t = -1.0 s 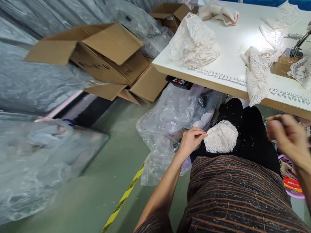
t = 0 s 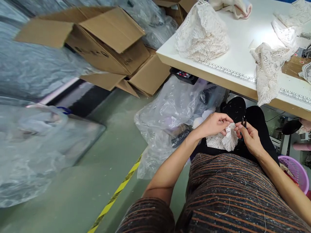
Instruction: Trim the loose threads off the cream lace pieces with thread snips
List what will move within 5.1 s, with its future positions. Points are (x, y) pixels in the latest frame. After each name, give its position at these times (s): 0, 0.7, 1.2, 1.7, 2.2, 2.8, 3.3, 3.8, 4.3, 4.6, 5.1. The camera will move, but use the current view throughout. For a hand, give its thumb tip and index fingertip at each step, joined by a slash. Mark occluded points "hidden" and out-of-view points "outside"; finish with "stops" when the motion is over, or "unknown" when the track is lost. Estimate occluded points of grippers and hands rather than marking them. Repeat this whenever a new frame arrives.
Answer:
blue thread snips: (244, 124) (277, 131) (261, 138) (262, 138) (257, 128) (250, 124) (271, 122) (271, 126) (265, 145) (253, 128) (249, 128)
cream lace piece: (224, 137) (233, 136) hidden hidden hidden hidden hidden hidden hidden hidden hidden
cream lace piece: (267, 79) (268, 82) (237, 134) (243, 138) (240, 137) (237, 136) (236, 134) (232, 131) hidden hidden hidden
cream lace piece: (282, 55) (282, 55) (238, 105) (253, 112) (253, 110) (256, 107) (256, 107) (259, 111) (243, 139) (240, 138) (238, 136)
cream lace piece: hidden hidden (287, 55) (285, 57) (285, 57) (285, 57) (285, 57) (285, 57) (257, 101) (251, 103) (251, 98)
left hand: (229, 123)/(234, 124) (271, 100)/(257, 110) (232, 142)/(223, 152) (252, 127)/(248, 121) (251, 128)/(248, 129) (248, 126)/(244, 129) (247, 127)/(241, 131) (240, 110)/(238, 111) (252, 132)/(245, 135) stops
right hand: (237, 123)/(234, 127) (268, 124)/(256, 126) (248, 134)/(244, 138) (252, 136)/(252, 144) (260, 125)/(257, 140) (250, 122)/(247, 135) (264, 118)/(255, 124) (256, 119)/(253, 126) (253, 140)/(248, 145) (253, 122)/(247, 136) (247, 126)/(245, 136)

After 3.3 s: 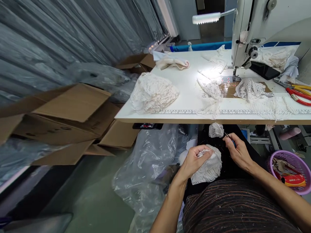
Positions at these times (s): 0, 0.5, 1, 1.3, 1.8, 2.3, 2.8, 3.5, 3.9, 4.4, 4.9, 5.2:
blue thread snips: (230, 138) (229, 144) (231, 163) (218, 151) (217, 150) (236, 146) (237, 139) (224, 156) (226, 156) (228, 159) (229, 158) (230, 154)
cream lace piece: (216, 130) (216, 135) (211, 168) (210, 167) (209, 165) (223, 157) (228, 149) (216, 166) (214, 165) stops
cream lace piece: (212, 91) (212, 91) (207, 130) (207, 130) (208, 125) stops
left hand: (215, 151)/(214, 155) (200, 141)/(203, 139) (216, 156)/(216, 159) (216, 155)/(216, 158) (216, 155)/(215, 159) (207, 160)/(204, 146) (211, 163)/(210, 163) (219, 164)/(211, 165) (220, 164)/(208, 161) (211, 161)/(207, 161) (211, 160)/(205, 161) (211, 157)/(205, 150)
right hand: (224, 137)/(223, 143) (215, 143)/(219, 148) (219, 164)/(220, 170) (214, 147)/(219, 159) (214, 150)/(219, 159) (226, 150)/(230, 154) (225, 141)/(228, 142) (213, 160)/(212, 163) (217, 162)/(217, 161) (216, 162)/(218, 163) (216, 160)/(219, 162) (217, 158)/(218, 154)

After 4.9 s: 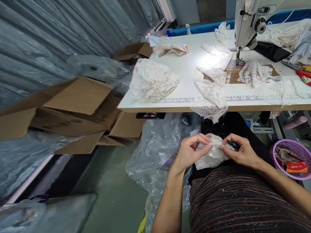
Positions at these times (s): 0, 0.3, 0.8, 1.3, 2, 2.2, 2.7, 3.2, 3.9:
blue thread snips: (232, 145) (233, 141) (229, 141) (236, 129) (230, 156) (230, 147) (217, 140) (215, 140) (225, 121)
cream lace piece: (210, 113) (210, 113) (210, 113) (210, 113) (217, 162) (215, 155) (211, 155) (210, 154) (212, 151)
cream lace piece: (212, 93) (212, 93) (212, 93) (212, 93) (216, 131) (218, 126) (214, 127) (216, 120) (217, 118)
cream lace piece: hidden hidden (216, 75) (216, 75) (214, 96) stops
left hand: (213, 146)/(208, 148) (213, 143)/(207, 138) (210, 139)/(210, 133) (218, 123)/(216, 126) (214, 152)/(217, 151) (217, 146)/(212, 143) (213, 144)/(213, 145) (214, 144)/(213, 146) (213, 141)/(212, 144)
right hand: (218, 147)/(222, 149) (219, 144)/(220, 141) (221, 143)/(224, 143) (227, 127)/(225, 129) (218, 159)/(216, 163) (219, 148)/(223, 153) (214, 138)/(219, 150) (211, 141)/(215, 149) (217, 120)/(216, 121)

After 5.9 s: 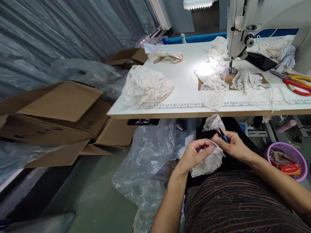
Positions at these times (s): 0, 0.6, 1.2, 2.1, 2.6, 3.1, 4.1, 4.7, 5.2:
blue thread snips: (223, 136) (216, 141) (237, 132) (224, 148) (225, 150) (228, 146) (232, 131) (224, 162) (230, 127)
cream lace piece: (209, 159) (207, 159) (229, 141) (212, 161) (209, 157) (208, 158) (210, 160) hidden hidden
cream lace piece: (214, 123) (214, 123) (214, 123) (214, 123) (214, 123) (214, 123) (217, 123) (213, 166) (209, 158)
cream lace piece: (214, 99) (214, 99) (214, 99) (214, 99) (214, 99) (214, 99) (214, 99) (208, 122) (208, 121)
cream lace piece: (213, 83) (213, 83) (213, 83) (213, 83) (213, 83) (213, 83) (213, 83) (207, 91) (204, 98)
left hand: (218, 147)/(215, 150) (215, 146)/(212, 151) (205, 148)/(202, 139) (217, 157)/(214, 158) (213, 152)/(210, 152) (211, 150)/(204, 145) (219, 130)/(218, 132) (209, 153)/(211, 152) (212, 149)/(210, 148)
right hand: (211, 138)/(212, 143) (213, 140)/(219, 151) (227, 135)/(231, 139) (213, 152)/(214, 152) (214, 154)/(218, 155) (214, 151)/(218, 151) (221, 132)/(222, 133) (217, 165)/(209, 167) (215, 127)/(217, 124)

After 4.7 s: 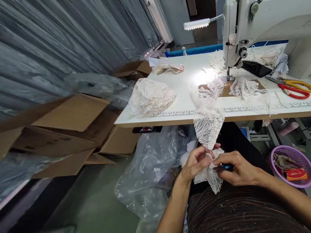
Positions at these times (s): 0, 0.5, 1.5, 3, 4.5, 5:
blue thread snips: (225, 166) (230, 132) (212, 147) (228, 133) (237, 132) (229, 154)
cream lace piece: (214, 171) (211, 163) (210, 165) (209, 164) (209, 164) hidden
cream lace piece: (208, 127) (208, 127) (208, 135) (209, 131) (221, 132) (214, 164)
cream lace piece: (206, 99) (204, 106) (204, 106) (204, 106) (204, 106) (205, 124)
left hand: (210, 158)/(212, 157) (213, 154)/(211, 153) (208, 153)/(210, 154) (212, 132)/(210, 136) (213, 134)/(216, 134) (214, 150)/(216, 145)
right hand: (218, 170)/(211, 172) (215, 132)/(217, 130) (207, 144)/(211, 154) (219, 131)/(218, 133) (226, 129)/(226, 129) (219, 157)/(215, 164)

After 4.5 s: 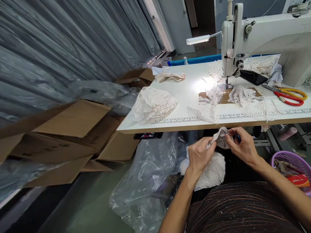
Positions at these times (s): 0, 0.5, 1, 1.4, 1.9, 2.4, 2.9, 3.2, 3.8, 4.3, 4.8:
blue thread snips: (236, 137) (228, 160) (219, 146) (218, 148) (218, 149) (236, 138) (223, 153) (224, 155) (226, 158) (228, 157) (229, 158)
cream lace piece: (221, 138) (213, 169) (213, 168) (213, 169) (214, 170) (228, 148) (213, 166) (212, 167) stops
cream lace piece: (207, 113) (205, 130) stops
left hand: (213, 139)/(215, 140) (214, 155)/(216, 150) (215, 154)/(216, 155) (214, 151)/(215, 155) (216, 154)/(216, 157) (209, 158)/(209, 150) (216, 160)/(214, 161) (214, 161)/(211, 163) (216, 161)/(209, 155) (213, 163)/(208, 164) (214, 160)/(207, 160)
right hand: (225, 135)/(225, 135) (219, 162)/(215, 169) (218, 142)/(219, 155) (216, 145)/(217, 155) (215, 148)/(217, 155) (226, 141)/(230, 145) (211, 159)/(212, 159) (212, 160)/(210, 160) (215, 165)/(218, 163) (218, 162)/(220, 164) (219, 162)/(221, 164)

